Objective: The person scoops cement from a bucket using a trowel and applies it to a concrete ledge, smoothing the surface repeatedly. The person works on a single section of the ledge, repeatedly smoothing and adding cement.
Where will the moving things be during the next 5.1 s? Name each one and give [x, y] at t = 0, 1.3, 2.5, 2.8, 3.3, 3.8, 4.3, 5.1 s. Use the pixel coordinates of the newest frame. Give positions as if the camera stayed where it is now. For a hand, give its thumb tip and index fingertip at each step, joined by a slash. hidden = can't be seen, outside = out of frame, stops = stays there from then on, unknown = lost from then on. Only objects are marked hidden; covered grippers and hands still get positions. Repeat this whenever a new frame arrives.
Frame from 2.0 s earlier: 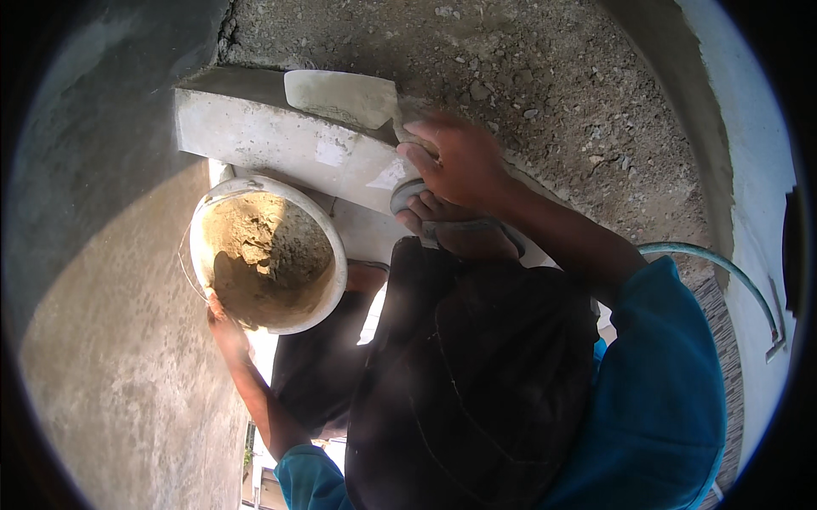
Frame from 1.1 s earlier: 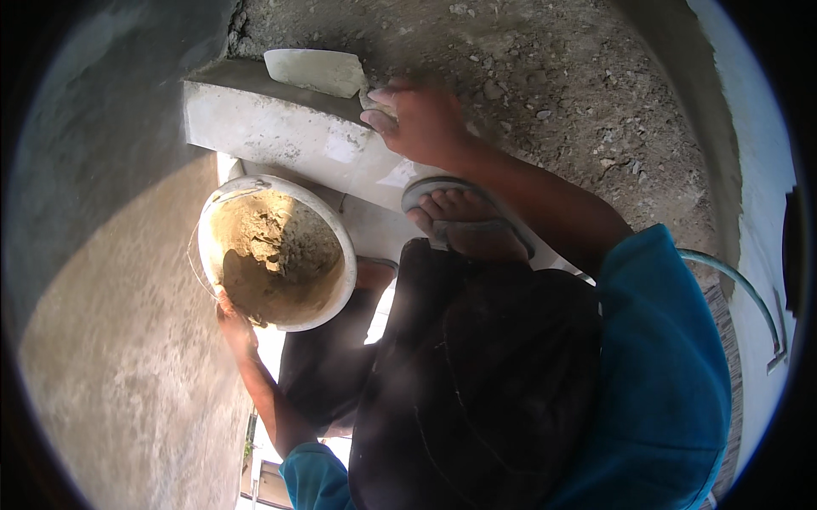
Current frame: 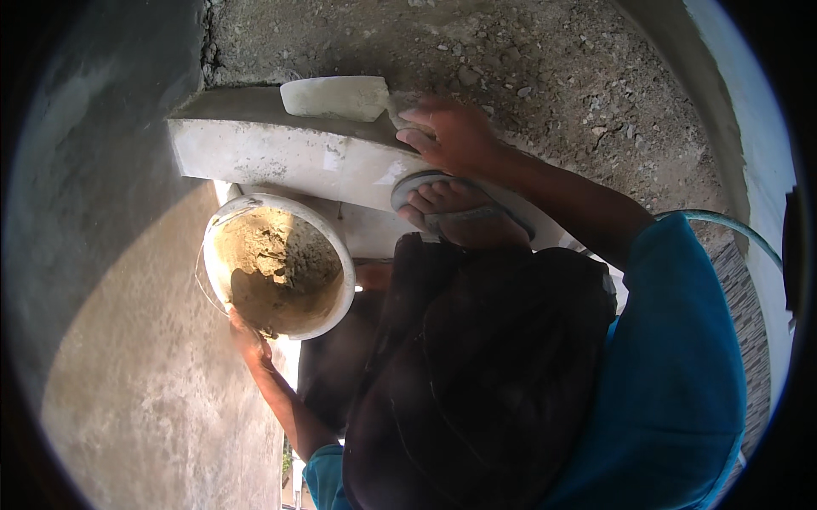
metal cement trowel: [350, 99] [442, 109] [394, 68] [377, 83] [405, 107] [412, 81] [425, 108] [300, 211]
right hand: [402, 138]/[404, 118] [484, 146]/[486, 132] [433, 101]/[435, 85] [421, 109]/[421, 96] [459, 146]/[459, 127] [453, 112]/[456, 96] [475, 146]/[476, 129] [391, 228]/[378, 201]

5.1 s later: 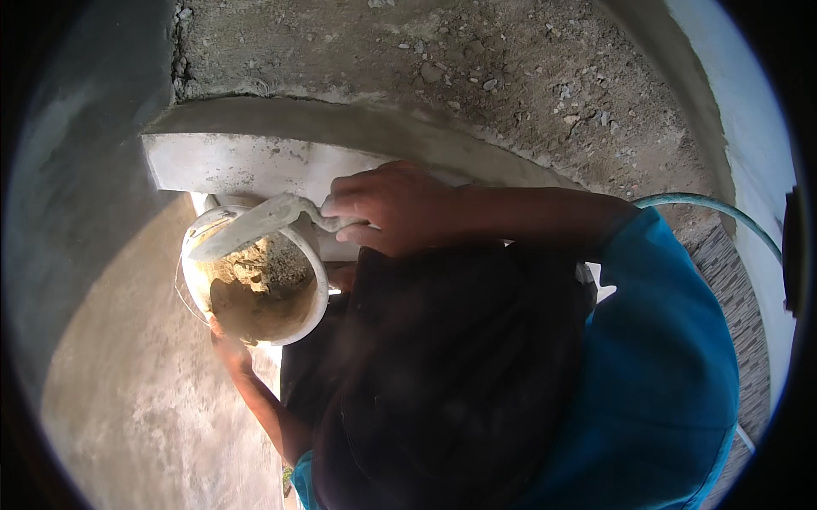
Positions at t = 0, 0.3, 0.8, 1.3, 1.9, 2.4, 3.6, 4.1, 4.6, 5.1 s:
metal cement trowel: [266, 219] [450, 101] [440, 110] [466, 140] [424, 101] [447, 133] [387, 95] [393, 124] [343, 87] [349, 127]
right hand: [354, 230]/[341, 204] [484, 130]/[489, 122] [473, 138]/[477, 130] [509, 171]/[509, 162] [460, 123]/[465, 117] [495, 165]/[495, 157] [424, 125]/[431, 113] [445, 164]/[448, 150] [382, 112]/[390, 107] [407, 156]/[408, 139]

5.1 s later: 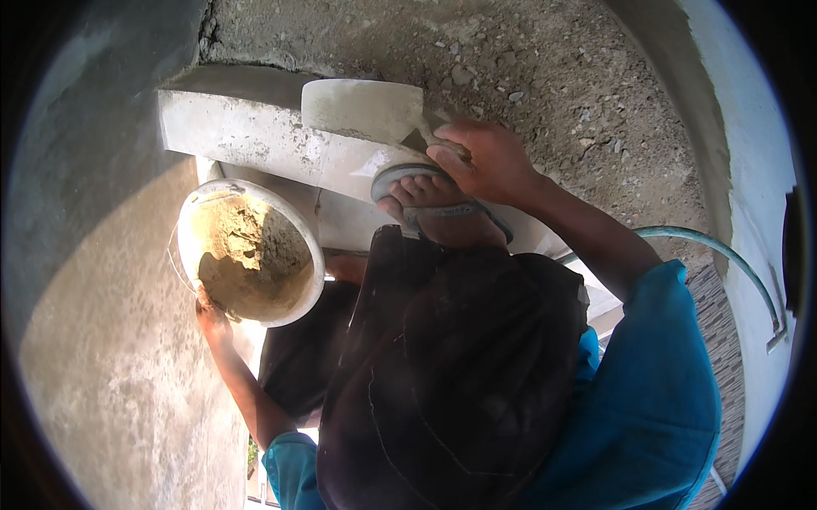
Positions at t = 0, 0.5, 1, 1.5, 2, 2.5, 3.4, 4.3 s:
metal cement trowel: [379, 113] [364, 64] [362, 66] [361, 60] [344, 68] [287, 44] [257, 46] [236, 45]
white bucket of cement: [250, 252] [252, 254] [251, 253] [252, 252] [254, 252] [262, 255] stops
left hand: [194, 285]/[213, 280] [196, 286]/[217, 287] [195, 286]/[216, 287] [196, 285]/[217, 287] [198, 284]/[215, 285] [205, 288]/[218, 286] stops
right hand: [433, 152]/[435, 136] [395, 92]/[405, 80] [394, 94]/[402, 80] [390, 91]/[399, 78] [383, 96]/[390, 92] [311, 67]/[323, 65] [287, 60]/[301, 56] [262, 59]/[275, 55]

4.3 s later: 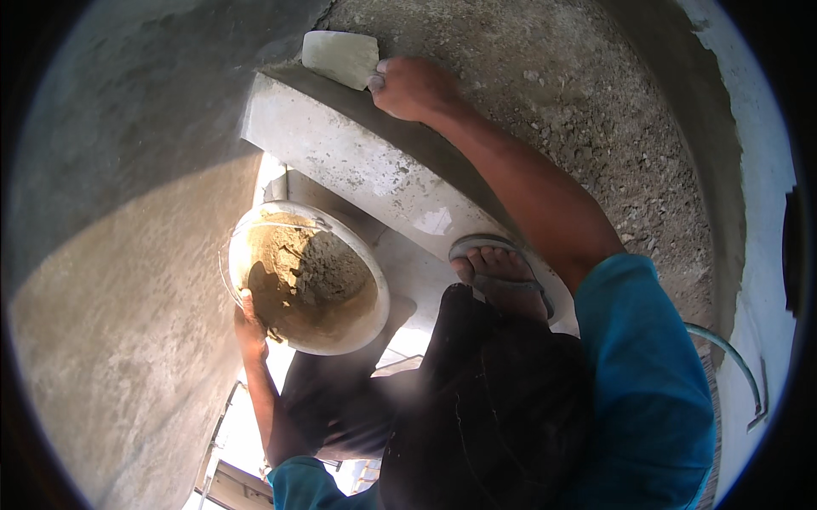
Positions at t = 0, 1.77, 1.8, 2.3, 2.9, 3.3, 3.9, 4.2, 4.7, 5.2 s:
metal cement trowel: [350, 61] [368, 50] [370, 51] [348, 66] [336, 61] [336, 73] [331, 61] [329, 63] [332, 62] [339, 36]
right hand: [373, 86]/[384, 86] [409, 88]/[415, 66] [411, 91]/[416, 69] [398, 105]/[397, 87] [381, 102]/[384, 81] [384, 118]/[386, 95] [372, 106]/[378, 83] [373, 105]/[378, 83] [376, 101]/[383, 79] [392, 63]/[391, 44]

